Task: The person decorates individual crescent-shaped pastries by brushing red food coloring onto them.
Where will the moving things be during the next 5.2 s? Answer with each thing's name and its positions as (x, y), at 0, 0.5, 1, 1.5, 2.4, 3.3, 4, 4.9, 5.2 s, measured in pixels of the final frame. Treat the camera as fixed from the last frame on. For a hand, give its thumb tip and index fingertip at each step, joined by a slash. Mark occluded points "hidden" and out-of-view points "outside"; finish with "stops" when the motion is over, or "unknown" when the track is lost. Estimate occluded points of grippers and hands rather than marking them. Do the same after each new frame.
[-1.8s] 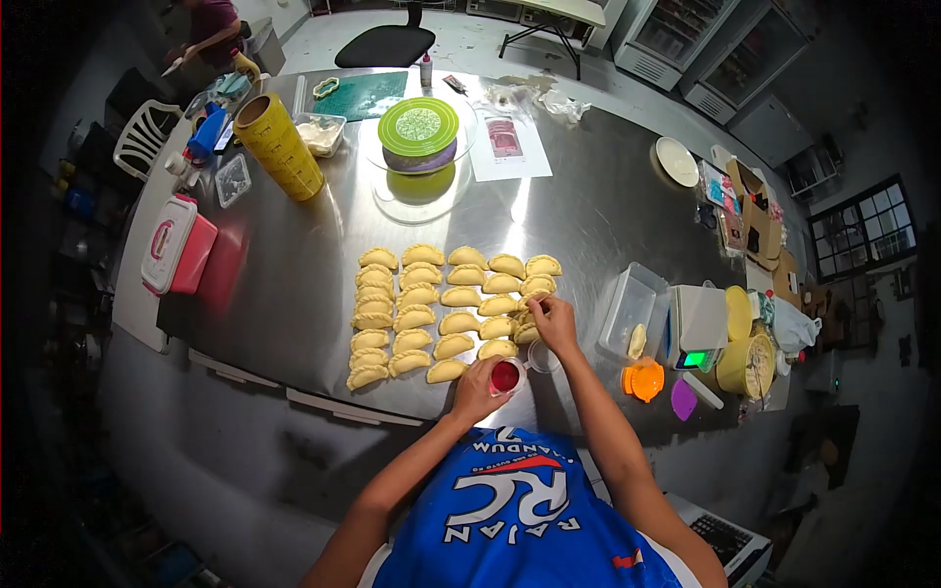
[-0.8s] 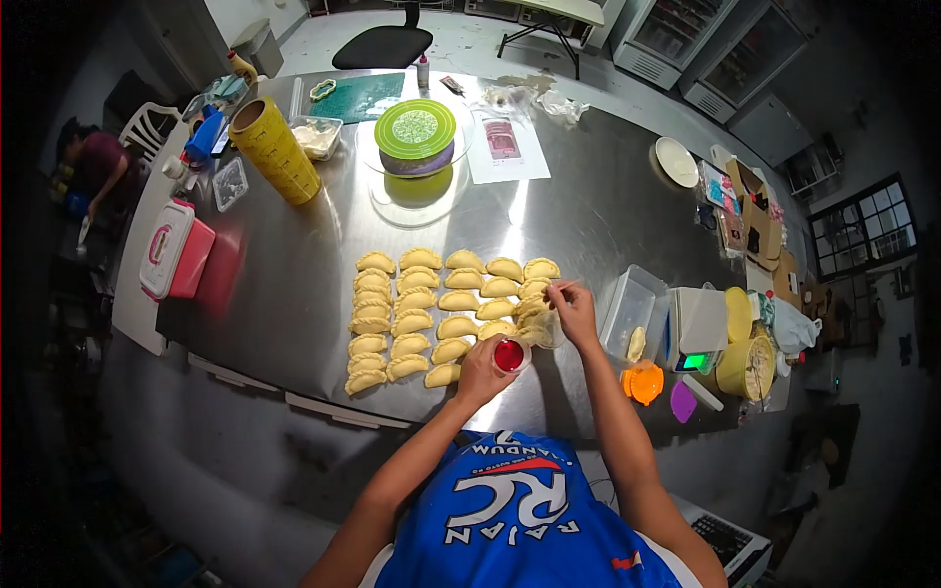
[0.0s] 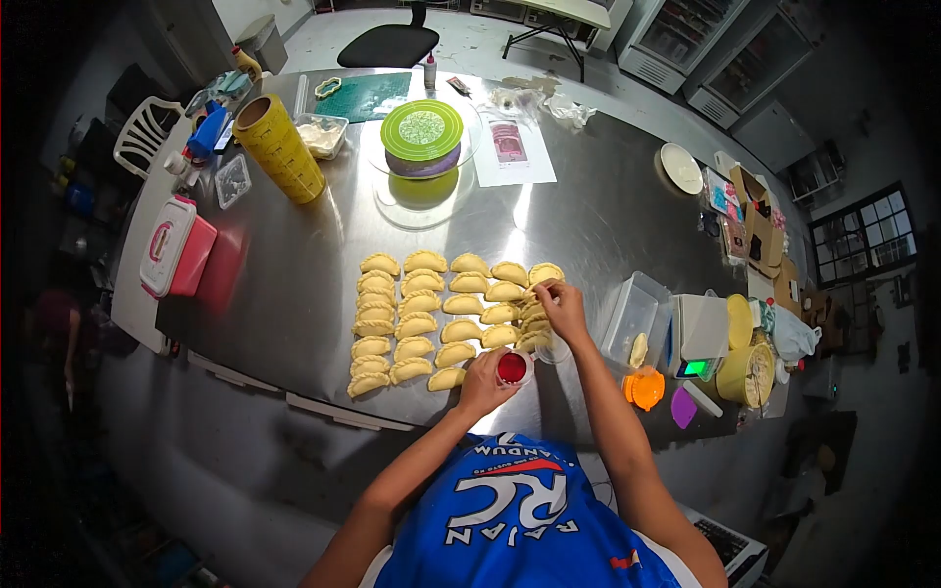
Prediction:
small clear cup of red food coloring: (512, 367) (516, 353) (518, 336) (515, 343) (525, 326) (513, 333) (488, 326) stops
thin applicator stick: (535, 290) (532, 342) (555, 267) (538, 269) (576, 272) (556, 275) (517, 287) (496, 254) (508, 299)
small round clear plastic lid: (553, 345) (559, 322) (552, 311) (549, 322) (562, 301) (545, 304) (518, 294) (509, 291) (521, 288)
left hand: (520, 384)/(507, 351) (523, 368)/(511, 334) (525, 351)/(511, 319) (523, 357)/(509, 326) (532, 340)/(518, 309) (522, 349)/(508, 316) (497, 339)/(480, 308) stops
right hand: (536, 289)/(536, 293) (536, 336)/(537, 337) (554, 265)/(549, 271) (539, 269)/(539, 273) (572, 270)/(564, 275) (555, 272)/(551, 275) (520, 285)/(517, 291) (498, 253)/(498, 253) (512, 295)/(513, 296)

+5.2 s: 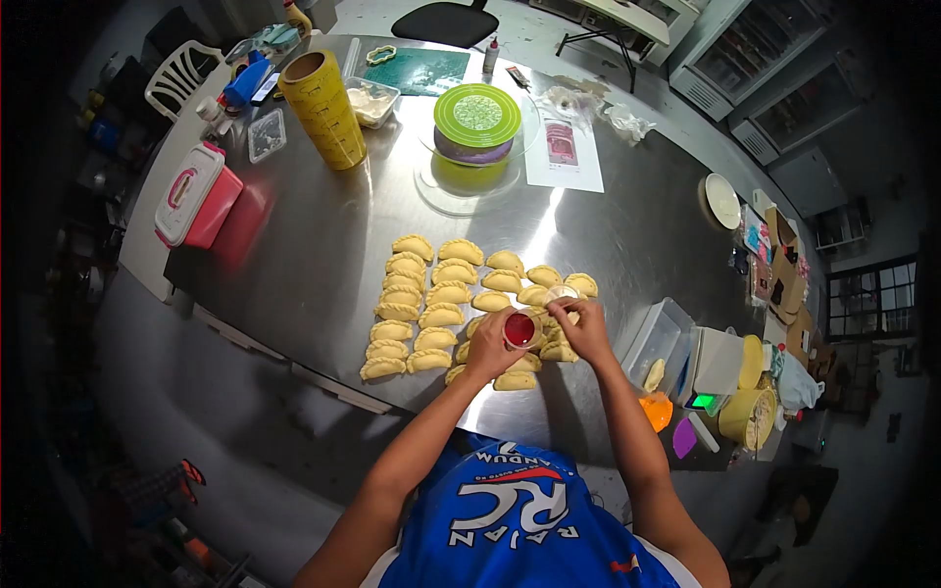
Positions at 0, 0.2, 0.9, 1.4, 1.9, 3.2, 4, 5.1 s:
small clear cup of red food coloring: (519, 329) (521, 335) (515, 345) (511, 347) (510, 352) (510, 370) (502, 379) (497, 388)
thin applicator stick: (547, 307) (541, 323) (538, 270) (560, 313) (544, 335) (536, 359) (520, 302) (526, 366)
small round clear plastic lid: (562, 298) (562, 307) (552, 322) (550, 325) (556, 322) (556, 342) (538, 356) (531, 379)
left hand: (528, 344)/(515, 311) (530, 352)/(516, 316) (523, 358)/(509, 326) (521, 360)/(505, 329) (519, 366)/(505, 334) (517, 385)/(506, 352) (510, 393)/(496, 362) (506, 401)/(492, 370)
right hand: (553, 304)/(551, 305) (546, 321)/(546, 322) (540, 268)/(538, 269) (563, 310)/(559, 314) (550, 333)/(547, 335) (543, 357)/(542, 358) (521, 301)/(522, 305) (530, 363)/(528, 365)

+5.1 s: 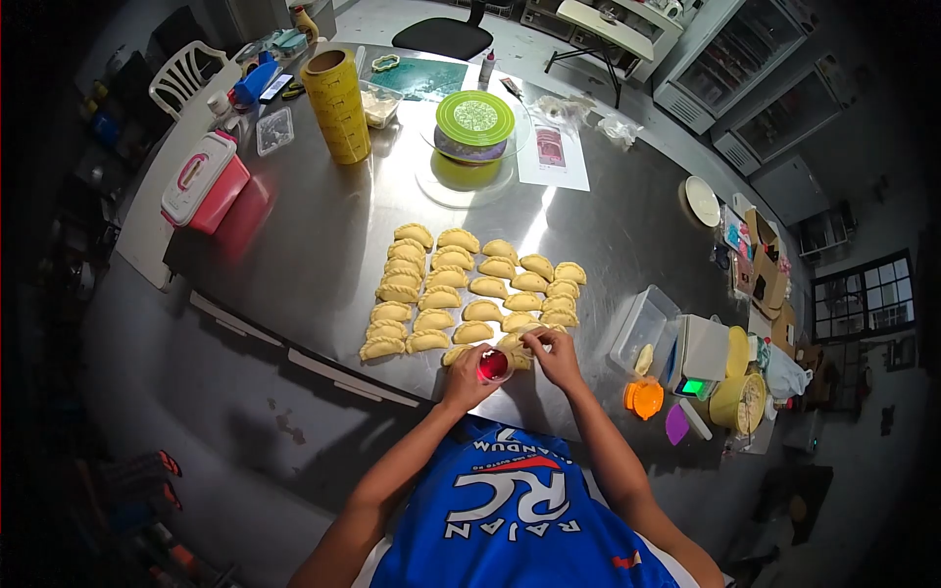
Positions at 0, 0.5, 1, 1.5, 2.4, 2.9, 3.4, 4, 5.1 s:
small clear cup of red food coloring: (494, 365) (490, 377) (485, 380) (482, 384) (473, 389) (461, 384) (451, 385) (453, 376) (451, 358)
thin applicator stick: (522, 340) (507, 316) (516, 340) (507, 367) (497, 352) (474, 349) (448, 323) (461, 357) (465, 300)
small round clear plastic lid: (528, 353) (517, 357) (516, 361) (517, 356) (503, 368) (488, 361) (473, 362) (477, 345) (481, 328)
left hand: (503, 378)/(490, 347) (497, 391)/(485, 360) (494, 394)/(482, 364) (492, 396)/(480, 366) (480, 400)/(468, 371) (470, 396)/(456, 368) (462, 397)/(444, 369) (465, 390)/(444, 359) (463, 369)/(441, 341)
right hand: (526, 336)/(524, 340) (507, 316)/(508, 319) (521, 338)/(520, 341) (511, 361)/(511, 364) (499, 349)/(499, 353) (475, 347)/(476, 351) (448, 321)/(452, 322) (463, 355)/(469, 357) (464, 298)/(465, 303)

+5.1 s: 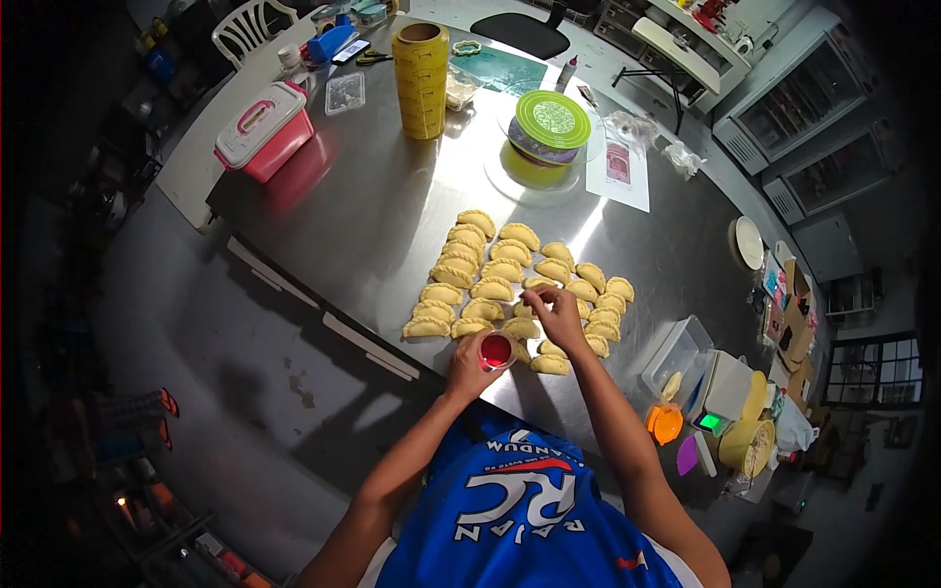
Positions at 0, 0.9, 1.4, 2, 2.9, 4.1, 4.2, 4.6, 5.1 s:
small clear cup of red food coloring: (497, 350) (498, 341) (503, 333) (515, 318) (513, 314) (523, 303) (523, 303) (522, 299) (527, 281)
thin applicator stick: (525, 295) (531, 269) (532, 290) (533, 303) (531, 255) (548, 239) (544, 240) (558, 251) (555, 254)
small round clear plastic lid: (535, 326) (534, 319) (538, 308) (556, 286) (542, 298) (551, 287) (547, 287) (558, 276) (558, 249)
left hand: (506, 364)/(490, 332) (508, 355)/(494, 321) (514, 346)/(499, 315) (523, 333)/(510, 299) (521, 328)/(507, 296) (533, 317)/(517, 284) (533, 318)/(517, 285) (532, 314)/(516, 282) (537, 295)/(520, 262)
right hand: (525, 294)/(523, 298) (531, 266)/(530, 271) (535, 286)/(534, 291) (538, 301)/(538, 304) (532, 253)/(533, 259) (546, 235)/(544, 240) (542, 236)/(542, 242) (556, 246)/(553, 253) (559, 250)/(557, 257)

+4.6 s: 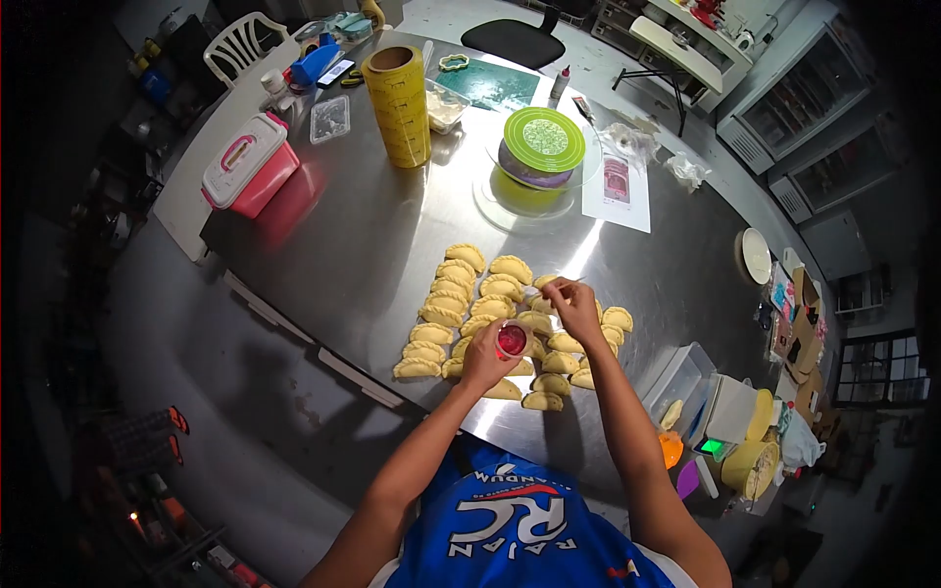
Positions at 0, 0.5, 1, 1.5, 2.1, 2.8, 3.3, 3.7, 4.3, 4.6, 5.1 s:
small clear cup of red food coloring: (512, 340) (516, 321) (525, 326) (516, 338) (488, 409) (415, 416) (411, 416) (423, 409) (426, 402) (427, 404) (432, 395)
thin applicator stick: (547, 291) (544, 295) (544, 253) (555, 287) (503, 402) (442, 380) (434, 379) (428, 410) (454, 355) (451, 348) (450, 383)
small round clear plastic lid: (547, 318) (547, 289) (560, 303) (552, 314) (530, 376) (438, 407) (437, 405) (462, 400) (463, 395) (467, 393) (470, 400)
left hand: (522, 355)/(505, 322) (527, 335)/(509, 302) (533, 341)/(517, 306) (527, 355)/(510, 320) (497, 424)/(478, 389) (418, 431)/(411, 397) (413, 432)/(408, 399) (422, 426)/(421, 390) (429, 419)/(426, 383) (430, 420)/(426, 384) (436, 412)/(430, 376)
right hand: (544, 286)/(542, 292) (548, 291)/(546, 297) (543, 249)/(541, 255) (554, 285)/(549, 290) (509, 402)/(509, 402) (443, 381)/(445, 381) (436, 380)/(438, 377) (432, 412)/(434, 411) (455, 352)/(457, 357) (452, 346)/(454, 350) (453, 384)/(457, 386)

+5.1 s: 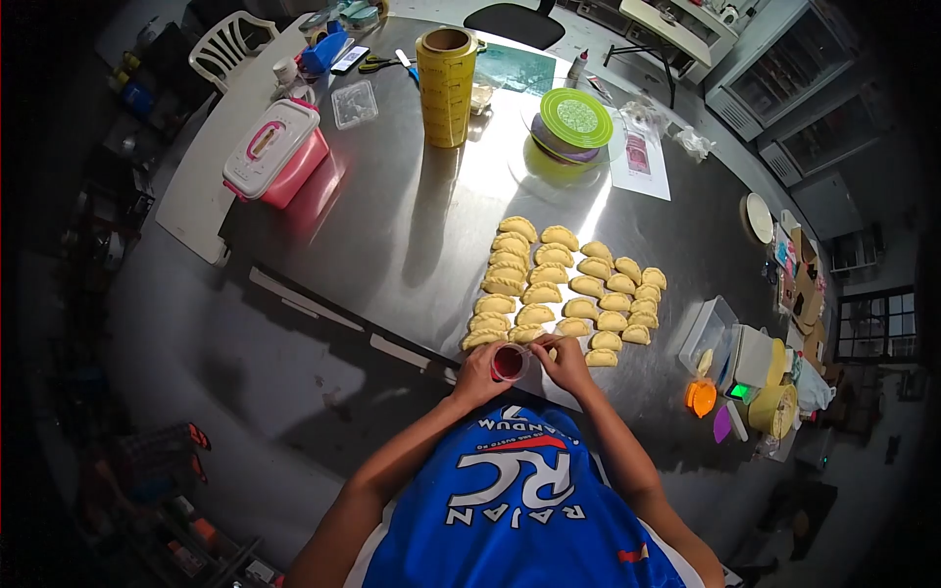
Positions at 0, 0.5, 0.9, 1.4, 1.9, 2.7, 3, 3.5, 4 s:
small clear cup of red food coloring: (509, 362) (510, 354) (510, 351) (517, 343) (515, 339) (515, 341) (516, 325) (520, 325) (524, 338)
thin applicator stick: (529, 347) (541, 308) (519, 296) (534, 330) (549, 294) (536, 300) (532, 320) (544, 263) (538, 266)
small round clear plastic lid: (550, 360) (541, 334) (536, 330) (557, 335) (544, 319) (540, 319) (552, 298) (553, 308) (553, 313)
left hand: (514, 378)/(505, 344) (518, 368)/(507, 334) (517, 366)/(506, 332) (524, 360)/(511, 325) (523, 353)/(509, 320) (524, 356)/(509, 322) (527, 339)/(511, 307) (528, 340)/(514, 306) (530, 353)/(518, 318)
right hand: (533, 346)/(535, 349) (542, 306)/(539, 311) (522, 295)/(522, 296) (541, 328)/(541, 330) (552, 295)/(550, 294) (538, 301)/(538, 301) (537, 320)/(538, 319) (545, 261)/(543, 263) (539, 266)/(538, 267)

